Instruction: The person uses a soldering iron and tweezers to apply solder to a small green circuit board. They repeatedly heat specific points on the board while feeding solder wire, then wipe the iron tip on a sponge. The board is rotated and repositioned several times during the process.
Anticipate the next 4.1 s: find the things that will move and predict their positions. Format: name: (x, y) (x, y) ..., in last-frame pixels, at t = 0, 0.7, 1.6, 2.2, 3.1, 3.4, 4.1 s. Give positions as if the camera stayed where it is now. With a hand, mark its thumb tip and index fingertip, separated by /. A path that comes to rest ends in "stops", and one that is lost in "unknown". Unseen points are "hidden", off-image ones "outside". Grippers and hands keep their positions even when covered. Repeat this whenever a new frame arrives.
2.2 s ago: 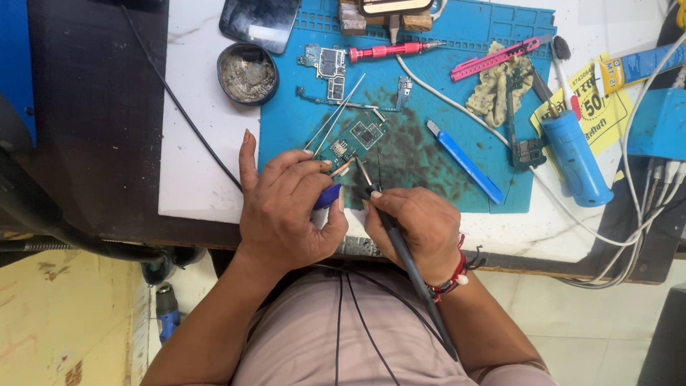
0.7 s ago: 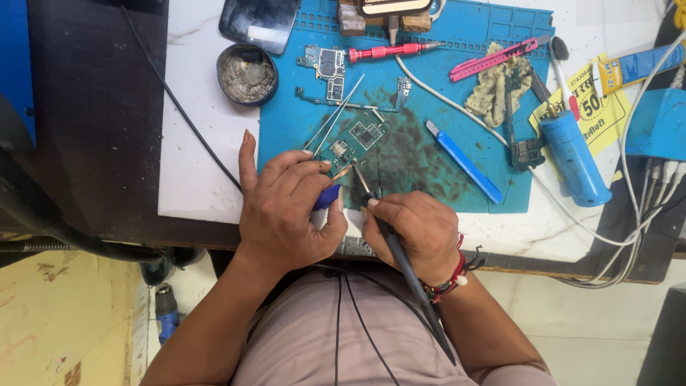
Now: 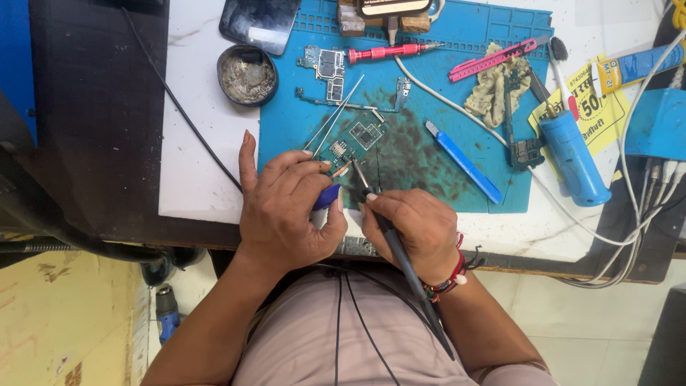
black soldering iron: (391, 236) (392, 236) (405, 234) (433, 222) (456, 231) (422, 229) (414, 223)
purple spool of solder wick: (326, 197) (326, 196) (247, 149) (212, 123) stops
left hand: (337, 198)/(329, 185) (337, 198)/(329, 185) (264, 151)/(250, 136) (313, 178)/(305, 160) (343, 186)/(321, 150) stops
right hand: (367, 208)/(374, 200) (368, 211)/(374, 202) (383, 211)/(396, 206) (406, 192)/(418, 191) (422, 197)/(426, 190) (394, 208)/(404, 199) (384, 203)/(395, 196)

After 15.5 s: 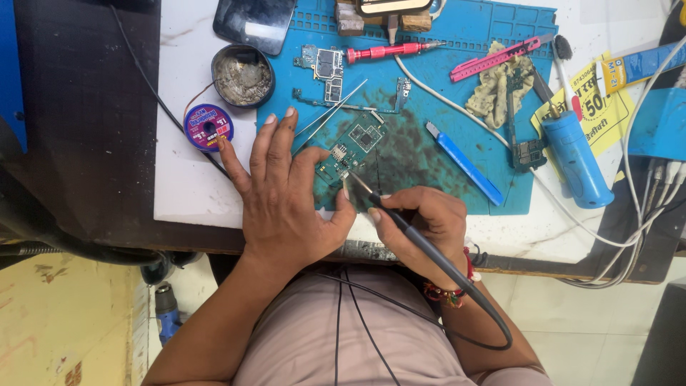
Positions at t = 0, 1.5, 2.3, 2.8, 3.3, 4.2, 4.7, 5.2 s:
black soldering iron: (409, 231) (405, 229) (433, 221) (399, 205) (380, 218) (424, 234) (416, 226) (419, 223)
small green circuit board: (350, 147) (350, 147) (351, 147) (376, 164) (347, 183) (345, 169) stops
left hand: (343, 193)/(320, 159) (341, 193)/(318, 159) (342, 192)/(318, 159) (326, 202)/(331, 183) (328, 195)/(322, 156) (353, 195)/(335, 155) (353, 194)/(347, 170) (353, 193)/(349, 169)
right hand: (375, 211)/(388, 201) (370, 212)/(382, 200) (400, 197)/(409, 177) (353, 188)/(403, 146) (366, 201)/(359, 171) (399, 208)/(406, 196) (382, 202)/(392, 195) (385, 199)/(395, 192)

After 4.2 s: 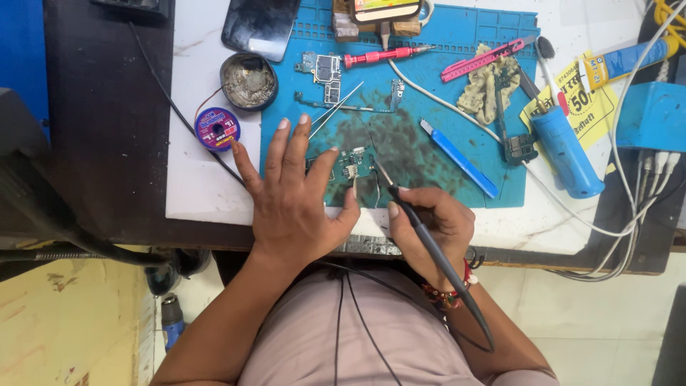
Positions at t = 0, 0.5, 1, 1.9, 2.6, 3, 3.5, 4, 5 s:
black soldering iron: (420, 228) (413, 220) (415, 217) stops
left hand: (351, 192)/(333, 154) (350, 191)/(345, 167) stops
right hand: (395, 203)/(402, 192) (379, 198)/(389, 191) (382, 195)/(391, 188) stops

